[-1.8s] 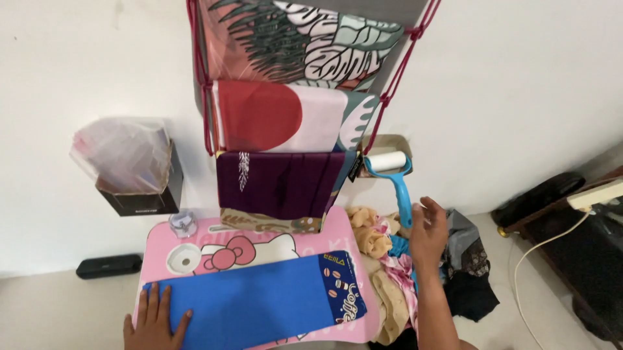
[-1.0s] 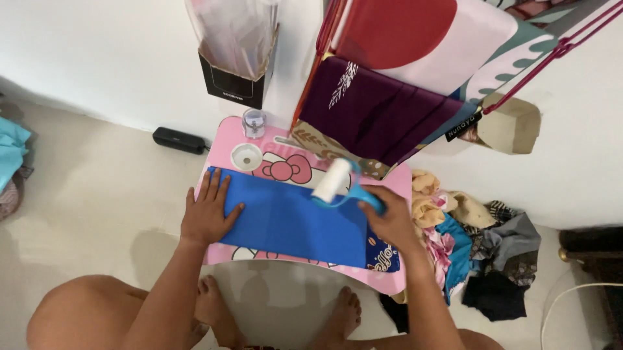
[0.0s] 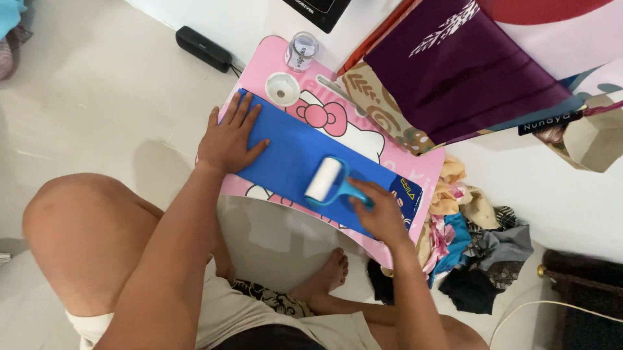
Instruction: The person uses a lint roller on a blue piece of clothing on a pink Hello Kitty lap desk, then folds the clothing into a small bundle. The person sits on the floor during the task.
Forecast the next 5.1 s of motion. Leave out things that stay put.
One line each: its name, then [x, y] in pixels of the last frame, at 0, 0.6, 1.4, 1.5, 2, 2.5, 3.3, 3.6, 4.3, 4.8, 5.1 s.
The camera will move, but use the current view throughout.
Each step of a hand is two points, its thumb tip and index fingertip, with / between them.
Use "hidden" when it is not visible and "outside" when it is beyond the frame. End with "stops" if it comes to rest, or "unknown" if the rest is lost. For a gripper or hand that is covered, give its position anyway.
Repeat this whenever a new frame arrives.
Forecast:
blue lint roller: [335, 185] [404, 236] [416, 249] [419, 246] [345, 189] [251, 146] [253, 144] [287, 126] [282, 98] [282, 112] [303, 103]
left hand: [270, 139]/[259, 106] [269, 142]/[260, 105] [273, 141]/[263, 109] [276, 141]/[264, 108] [352, 239]/[365, 200] [354, 236]/[358, 217] [334, 227]/[344, 208] [318, 219]/[315, 209] [269, 188]/[269, 164] [287, 186]/[271, 173] [286, 166]/[276, 147]
right hand: [353, 201]/[347, 183] [422, 252]/[415, 236] [432, 265]/[429, 250] [435, 262]/[432, 249] [366, 201]/[359, 187] [273, 162]/[265, 145] [275, 158]/[265, 144] [304, 147]/[300, 129] [285, 114]/[288, 104] [287, 129]/[290, 119] [320, 120]/[320, 103]

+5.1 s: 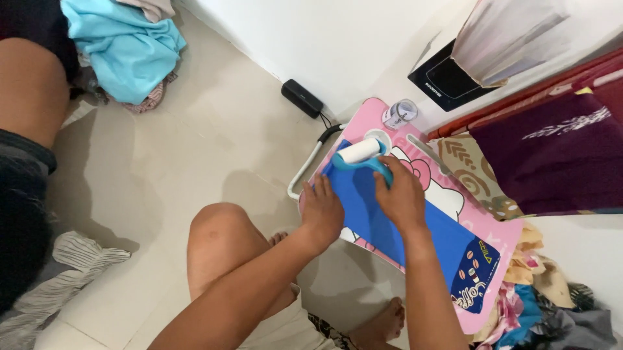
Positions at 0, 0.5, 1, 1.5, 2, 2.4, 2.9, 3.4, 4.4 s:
blue lint roller: [364, 159] [405, 205] [446, 236] [447, 275] [467, 258] [497, 285] [454, 285] [481, 266] [385, 202]
left hand: [336, 212]/[328, 193] [336, 204]/[333, 189] [346, 212]/[344, 180] [339, 220]/[336, 180] [339, 219]/[334, 182] [341, 218]/[337, 183] [344, 217]/[338, 182] [342, 218]/[336, 182] [333, 190]/[323, 179]
right hand: [378, 176]/[378, 160] [423, 218]/[416, 203] [464, 254]/[461, 240] [469, 295]/[463, 278] [484, 275]/[482, 260] [515, 305]/[515, 290] [475, 308]/[468, 292] [498, 287]/[496, 272] [402, 217]/[396, 203]

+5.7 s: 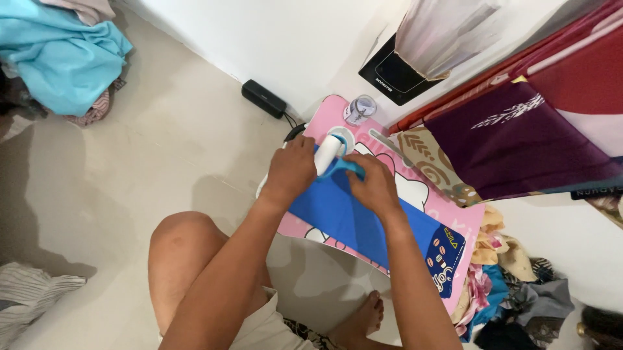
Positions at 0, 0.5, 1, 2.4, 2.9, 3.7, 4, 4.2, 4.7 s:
blue lint roller: [335, 160] [395, 200] [411, 207] [446, 256] [342, 189] [526, 270] outside outside [622, 227]
left hand: [305, 157]/[308, 145] [328, 171]/[323, 155] [331, 183]/[321, 153] [302, 185]/[303, 160] [289, 170]/[291, 158] [274, 178]/[277, 168] [269, 177]/[259, 171] [268, 178]/[258, 169] [290, 192]/[278, 196]
right hand: [349, 175]/[342, 160] [414, 212]/[407, 199] [429, 219]/[423, 206] [462, 274]/[461, 261] [361, 204]/[355, 190] [544, 299]/[549, 286] outside outside outside

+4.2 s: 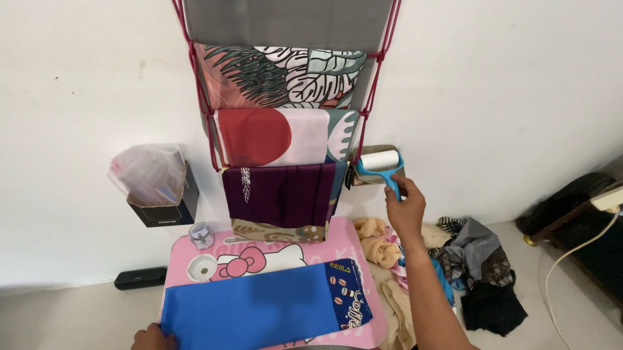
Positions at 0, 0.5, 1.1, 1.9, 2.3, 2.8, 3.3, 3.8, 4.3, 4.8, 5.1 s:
blue cloth with coffee print: [267, 306] [273, 307] [276, 303] [307, 292] [314, 298] stops
left hand: [171, 334]/[159, 334] [179, 332]/[175, 344] [203, 307]/[197, 307] [324, 331]/[324, 313] [299, 342]/[299, 323] [288, 342]/[287, 321] [285, 342]/[284, 319] [282, 342]/[280, 318] [275, 348]/[277, 333] [274, 345]/[272, 336] [274, 340]/[272, 343]
right hand: [389, 188]/[392, 176] [406, 201]/[419, 186] [277, 304]/[280, 291] [319, 274]/[317, 264] [346, 281]/[353, 262] [346, 286]/[354, 266] [348, 285]/[351, 268] [352, 284]/[356, 270] stops

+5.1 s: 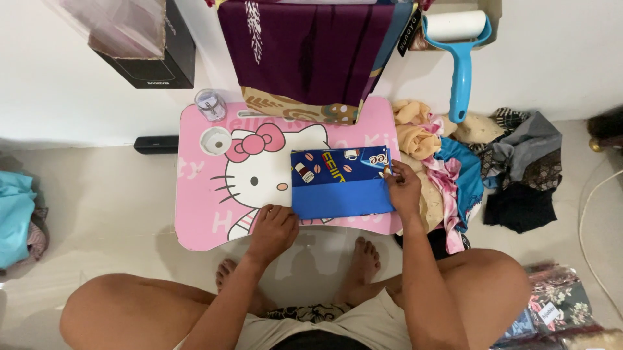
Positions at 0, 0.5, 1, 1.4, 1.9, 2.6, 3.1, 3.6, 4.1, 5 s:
blue lint roller: [458, 42] [458, 42] [458, 42] [458, 42] [458, 42] [458, 42] [488, 14] [315, 219] [272, 173] [293, 172]
blue cloth with coffee print: [342, 182] [343, 180] [325, 177] [281, 168] [283, 168] [300, 171] [300, 171] [291, 177] [292, 180] [287, 186]
left hand: [296, 218]/[294, 220] [330, 191]/[326, 164] [317, 193]/[304, 165] [319, 200]/[281, 188] [281, 211]/[278, 205] unknown
right hand: [386, 174]/[392, 161] [343, 183]/[354, 161] [364, 176]/[382, 153] [375, 170]/[381, 148] [319, 209]/[318, 190] [474, 122]/[472, 115] [479, 67]/[498, 41] [336, 239]/[335, 217] [288, 188]/[285, 171] [303, 191]/[304, 173]

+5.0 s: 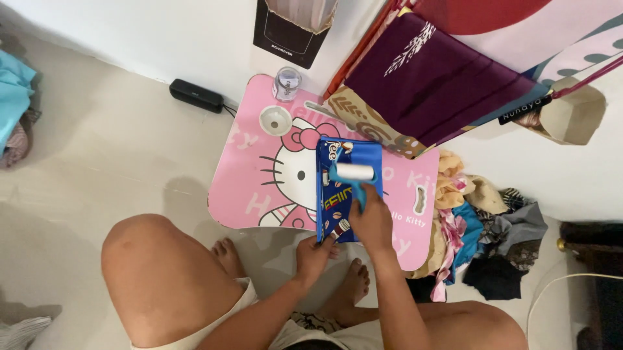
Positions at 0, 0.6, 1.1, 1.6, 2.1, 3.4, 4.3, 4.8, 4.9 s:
blue lint roller: [354, 180] [361, 232] [367, 160] [367, 205] [377, 184] [345, 189] [339, 142] [336, 201] [332, 215]
left hand: [334, 234]/[336, 244] [338, 233]/[339, 238] [342, 229]/[341, 239] [346, 240]/[347, 242] [336, 235]/[335, 245] [310, 220]/[318, 238] [308, 223]/[320, 236] [302, 220]/[316, 237] [302, 220]/[318, 238]
right hand: [357, 201]/[362, 185] [364, 254]/[371, 237] [368, 180]/[374, 169] [365, 226]/[374, 213] [375, 204]/[382, 191] [345, 209]/[352, 195] [340, 159]/[347, 149] [339, 221]/[346, 206] [335, 234]/[342, 218]

